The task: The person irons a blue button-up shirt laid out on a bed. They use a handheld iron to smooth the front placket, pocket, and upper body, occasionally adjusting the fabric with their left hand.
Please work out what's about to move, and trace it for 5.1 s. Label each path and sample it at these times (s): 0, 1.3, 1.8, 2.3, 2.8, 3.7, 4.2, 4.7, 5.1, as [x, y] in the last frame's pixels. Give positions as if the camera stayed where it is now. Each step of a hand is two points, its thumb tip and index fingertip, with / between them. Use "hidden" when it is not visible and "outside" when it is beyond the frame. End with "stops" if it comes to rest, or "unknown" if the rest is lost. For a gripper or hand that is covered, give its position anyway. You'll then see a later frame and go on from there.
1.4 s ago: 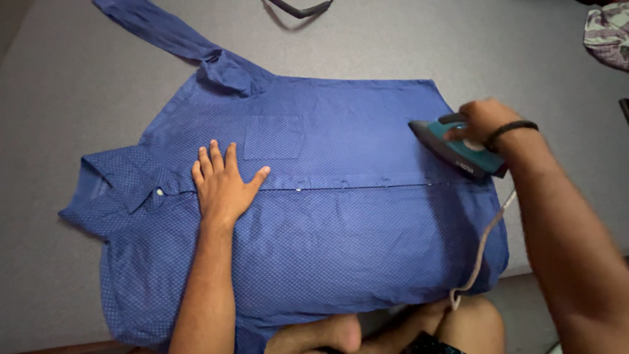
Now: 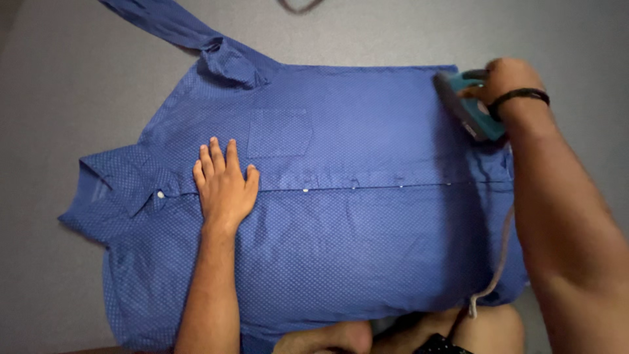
teal and black clothes iron: [470, 108] [319, 270] [306, 296] [374, 248] [533, 248] [397, 190] [511, 194] [384, 148] [432, 132]
right hand: [463, 95]/[483, 79] [311, 267]/[308, 238] [314, 307]/[314, 277] [376, 237]/[379, 218] [536, 231]/[549, 218] [398, 176]/[403, 160] [515, 175]/[529, 164] [382, 133]/[388, 119] [435, 114]/[442, 101]

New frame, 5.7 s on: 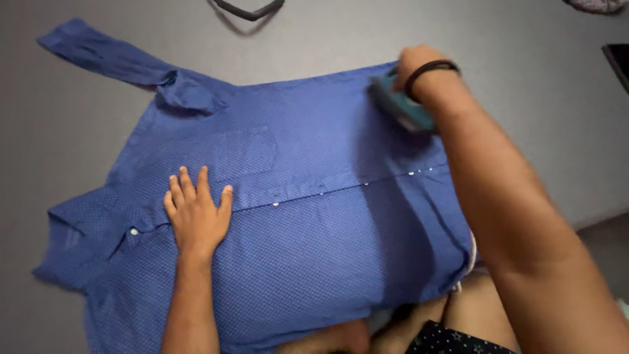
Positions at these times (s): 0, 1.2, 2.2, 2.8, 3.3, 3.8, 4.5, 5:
teal and black clothes iron: [399, 102] [445, 96] [458, 125] [363, 237] [506, 206] [249, 180] [305, 114] [435, 99]
left hand: [229, 188]/[200, 167] [234, 189]/[205, 167] [231, 186]/[203, 166] [227, 187]/[198, 166] [232, 186]/[201, 165] [178, 166]/[162, 152] [187, 163]/[160, 149] [188, 163]/[159, 147]
right hand: [396, 89]/[406, 73] [441, 75]/[460, 61] [452, 108]/[464, 87] [360, 232]/[363, 212] [505, 184]/[525, 174] [246, 169]/[242, 151] [300, 96]/[305, 84] [429, 81]/[446, 71]

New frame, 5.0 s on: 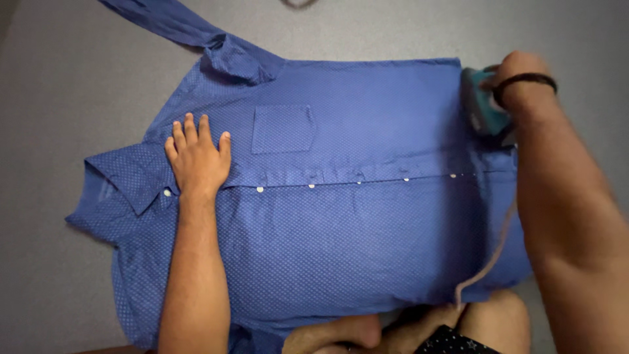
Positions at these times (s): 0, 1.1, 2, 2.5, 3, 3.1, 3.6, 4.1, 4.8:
teal and black clothes iron: [484, 105] [379, 136] [388, 112] [345, 114] [482, 115] [487, 108] [282, 231] [364, 234] [533, 259]
left hand: [226, 136]/[200, 116] [222, 138]/[201, 118] [222, 137]/[201, 119] [222, 138]/[200, 119] [223, 138]/[201, 119] [223, 139]/[201, 120] [205, 137]/[193, 119] [250, 224]/[230, 197] [250, 227]/[227, 204]
right hand: [481, 86]/[502, 78] [373, 118]/[379, 101] [384, 98]/[380, 79] [342, 97]/[351, 83] [482, 94]/[504, 86] [482, 76]/[505, 83] [283, 224]/[292, 206] [364, 226]/[372, 212] [531, 237]/[549, 228]

